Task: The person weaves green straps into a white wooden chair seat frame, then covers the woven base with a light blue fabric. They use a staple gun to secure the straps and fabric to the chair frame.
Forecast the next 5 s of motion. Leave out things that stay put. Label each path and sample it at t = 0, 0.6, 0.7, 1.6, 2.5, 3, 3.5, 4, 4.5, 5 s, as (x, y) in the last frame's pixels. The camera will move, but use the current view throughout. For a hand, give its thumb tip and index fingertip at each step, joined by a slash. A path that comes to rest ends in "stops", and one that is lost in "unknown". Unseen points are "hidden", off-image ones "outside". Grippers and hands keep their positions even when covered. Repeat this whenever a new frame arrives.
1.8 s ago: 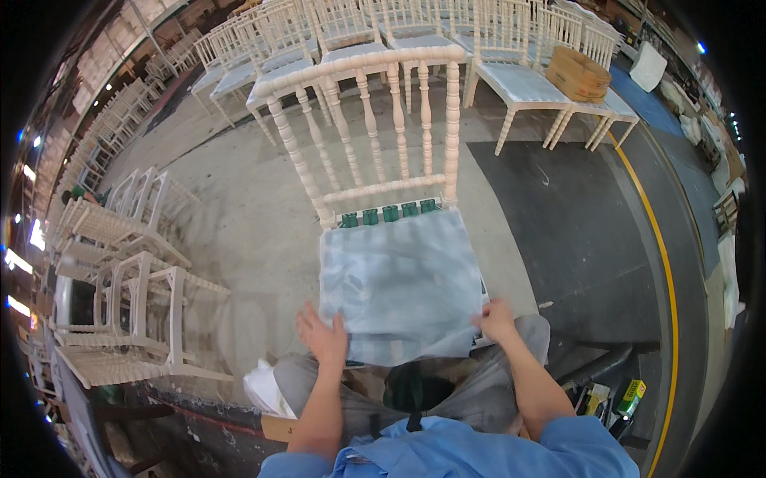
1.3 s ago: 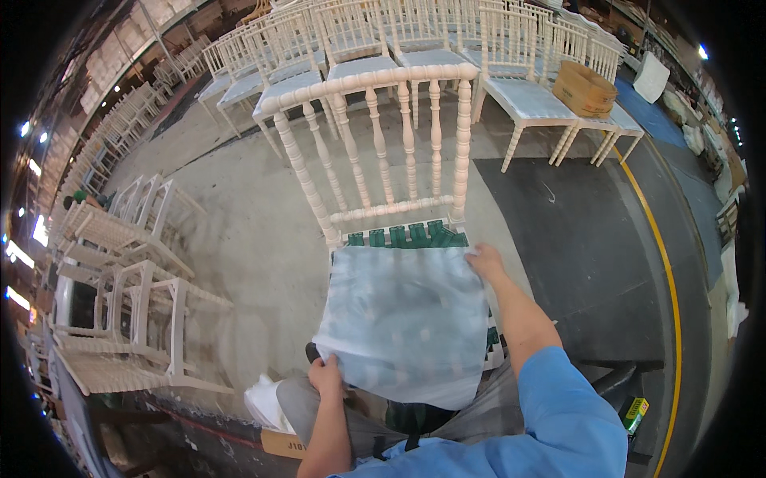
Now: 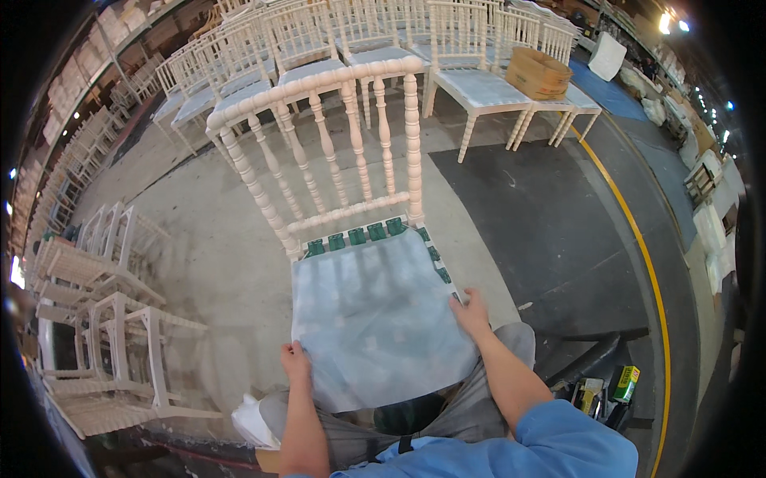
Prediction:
white wooden chair with green straps: (349, 212) (338, 195) stops
light blue fabric sheet: (376, 320) (365, 301) (361, 302) (376, 296) (361, 297) (361, 297) (361, 290) (366, 290) (369, 285) (364, 290)
yellow pneumatic staple gun: (590, 394) (590, 394) (590, 394) (590, 394) (555, 286) (483, 322) (485, 317) (506, 303) (495, 287) (465, 285)
left hand: (296, 338)/(295, 341) (279, 322)/(284, 325) (277, 326)/(281, 328) (450, 331)/(448, 305) (454, 329)/(451, 302) (457, 331)/(453, 303) (447, 317)/(447, 297) (410, 256)/(412, 250) (438, 281)/(438, 264) (439, 290)/(438, 266)
right hand: (451, 296)/(461, 292) (431, 288)/(432, 281) (424, 307)/(430, 285) (597, 372)/(600, 371) (547, 312)/(542, 284) (493, 335)/(471, 317) (492, 329)/(472, 307) (514, 315)/(492, 289) (499, 304)/(482, 277) (475, 295)/(452, 279)

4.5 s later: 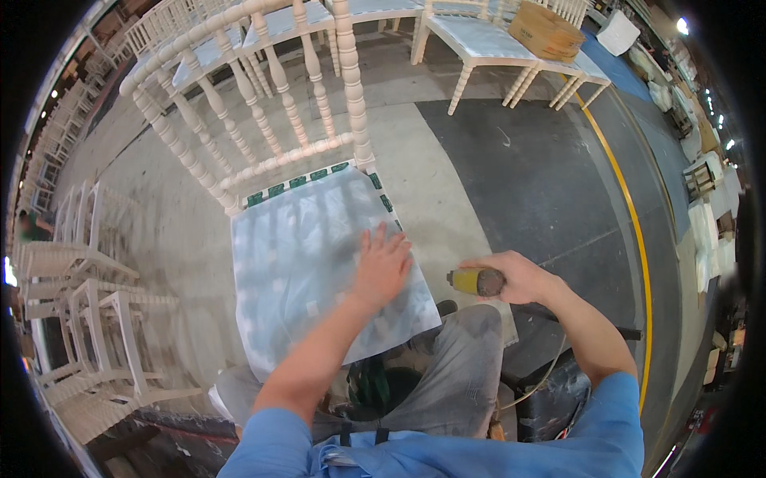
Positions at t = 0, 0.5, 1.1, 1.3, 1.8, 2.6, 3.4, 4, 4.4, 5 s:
yellow pneumatic staple gun: (476, 281) (442, 272) (443, 243) (433, 234) (425, 222) (428, 207) (437, 206) (391, 160) (387, 157) (383, 157)
left hand: (407, 260)/(408, 240) (409, 270)/(408, 241) (382, 240)/(380, 216) (383, 235)/(383, 210) (383, 231)/(384, 206) (341, 173)/(337, 159) (364, 192)/(363, 175) (366, 186)/(369, 168) (362, 184)/(367, 169) (333, 187)/(337, 172)
right hand: (480, 299)/(461, 265) (451, 283)/(424, 262) (449, 257)/(420, 229) (440, 249)/(412, 224) (430, 238)/(403, 216) (430, 226)/(408, 194) (435, 223)/(419, 188) (391, 180)/(386, 159) (387, 176)/(383, 156) (385, 182)/(384, 164)

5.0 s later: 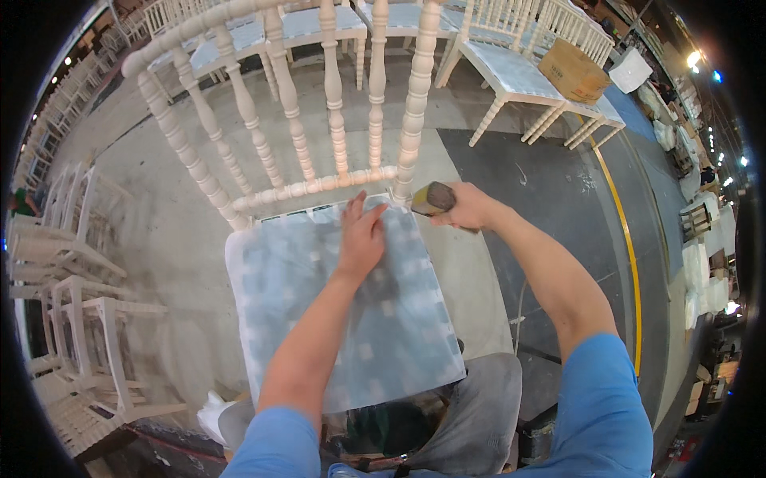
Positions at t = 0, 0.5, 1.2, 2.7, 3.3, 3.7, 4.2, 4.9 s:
white wooden chair with green straps: (315, 185) (317, 177) (279, 173) (290, 166) stops
light blue fabric sheet: (343, 299) (339, 298) (353, 277) (366, 266) (366, 269) (368, 268) (366, 269) (357, 272)
yellow pneumatic staple gun: (434, 200) (541, 353) (582, 414) (516, 279) (496, 306) (478, 319) (457, 346) (421, 381)
left hand: (375, 223)/(382, 206) (258, 352)/(261, 351) (313, 341)/(322, 338) (352, 388)/(354, 391) (350, 387)/(353, 391) (354, 386)/(357, 392) stops
right hand: (436, 228)/(435, 208) (529, 376)/(538, 336) (559, 430)/(581, 394) (496, 282)/(502, 279) (472, 316)/(481, 307) (455, 331)/(463, 324) (428, 359)/(439, 347) (394, 395)/(407, 380)

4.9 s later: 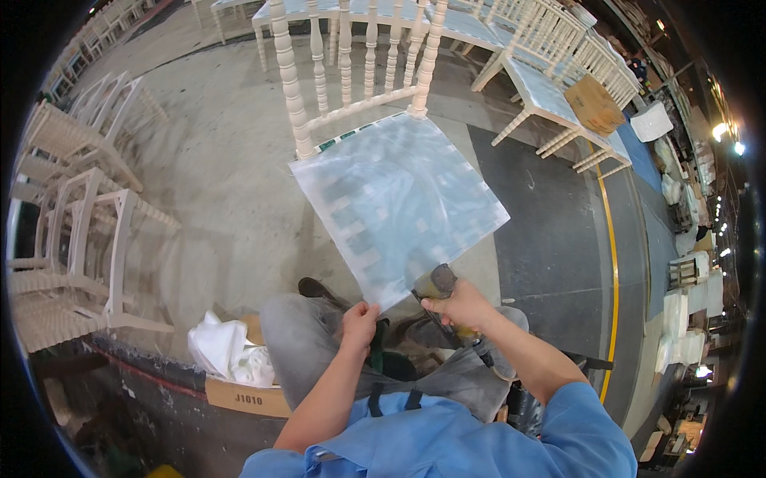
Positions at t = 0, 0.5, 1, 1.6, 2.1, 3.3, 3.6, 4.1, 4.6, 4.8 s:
white wooden chair with green straps: (361, 106) (361, 106) (361, 106) (361, 106) (361, 106) (357, 104) (359, 117) (391, 124) (398, 121) (398, 121)
light blue fabric sheet: (399, 201) (397, 201) (406, 205) (401, 201) (399, 202) (409, 202) (416, 207) (435, 211) (437, 209) (447, 208)
yellow pneumatic staple gun: (445, 295) (435, 303) (627, 368) (572, 262) (596, 303) (567, 400) (568, 400) (585, 389) stops
left hand: (377, 303)/(376, 315) (379, 302)/(378, 312) (367, 301)/(366, 301) (342, 264)/(335, 264) (351, 250)/(355, 251) (369, 254)/(373, 252) (384, 263)/(386, 260) (361, 256)/(348, 265) (347, 205)/(343, 216) (348, 192)/(347, 202)
right hand: (422, 303)/(431, 297) (417, 306)/(426, 300) (610, 350)/(604, 348) (515, 254)/(516, 248) (566, 291)/(555, 305) (563, 384)/(553, 387) (566, 381)/(573, 379) (469, 312)/(480, 302) (459, 319)/(467, 314) (467, 315)/(473, 312)

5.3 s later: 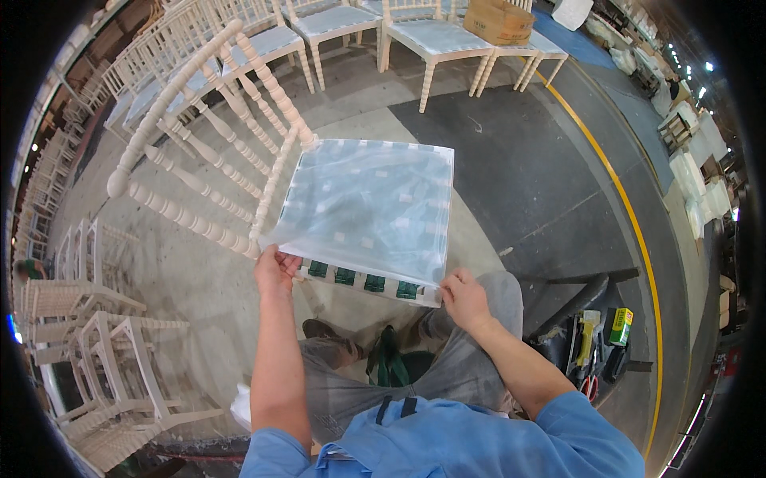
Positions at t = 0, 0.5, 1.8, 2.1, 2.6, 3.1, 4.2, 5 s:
light blue fabric sheet: (367, 213) (368, 212) (370, 219) (359, 219) (361, 214) (353, 210) stops
yellow pneumatic staple gun: (586, 336) (586, 336) (586, 336) (586, 336) (585, 335) (502, 277) (421, 284) (441, 275)
left hand: (274, 243)/(279, 242) (274, 249)/(280, 244) (430, 295)/(423, 300) (425, 295)/(415, 294) (418, 288)/(410, 286) (411, 280)/(404, 279) (373, 271)/(377, 286) (364, 269)/(365, 272)
right hand: (443, 289)/(444, 283) (439, 295)/(440, 290) (450, 316)/(438, 303) (520, 298)/(523, 289) (578, 339)/(583, 333) (506, 289)/(506, 272) (435, 298)/(428, 273) (439, 287)/(444, 279)

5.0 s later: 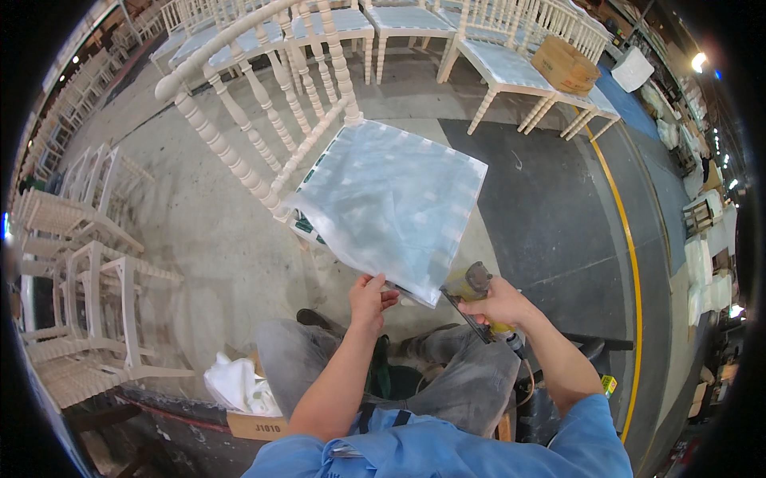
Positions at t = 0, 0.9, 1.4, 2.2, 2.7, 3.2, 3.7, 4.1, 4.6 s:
light blue fabric sheet: (390, 206) (395, 206) (390, 202) (389, 207) (381, 198) (384, 196) (386, 204) (383, 201) (375, 197)
yellow pneumatic staple gun: (479, 296) (482, 290) (493, 288) (497, 290) (409, 267) (408, 269) (459, 263) (403, 264) (367, 264)
left hand: (382, 270)/(381, 274) (341, 250)/(348, 264) (304, 216)/(308, 218) (304, 223)/(300, 200) (297, 225)/(289, 201) (374, 259)/(366, 269) (368, 263)/(368, 271) (370, 264)/(369, 271) (374, 267)/(373, 274)
right hand: (459, 309)/(465, 302) (465, 303)/(470, 302) (471, 304)/(476, 301) (467, 306)/(470, 300) (399, 288)/(411, 278) (400, 287)/(408, 275) (449, 279)/(453, 274) (431, 282)/(410, 261) (427, 267)/(389, 272)

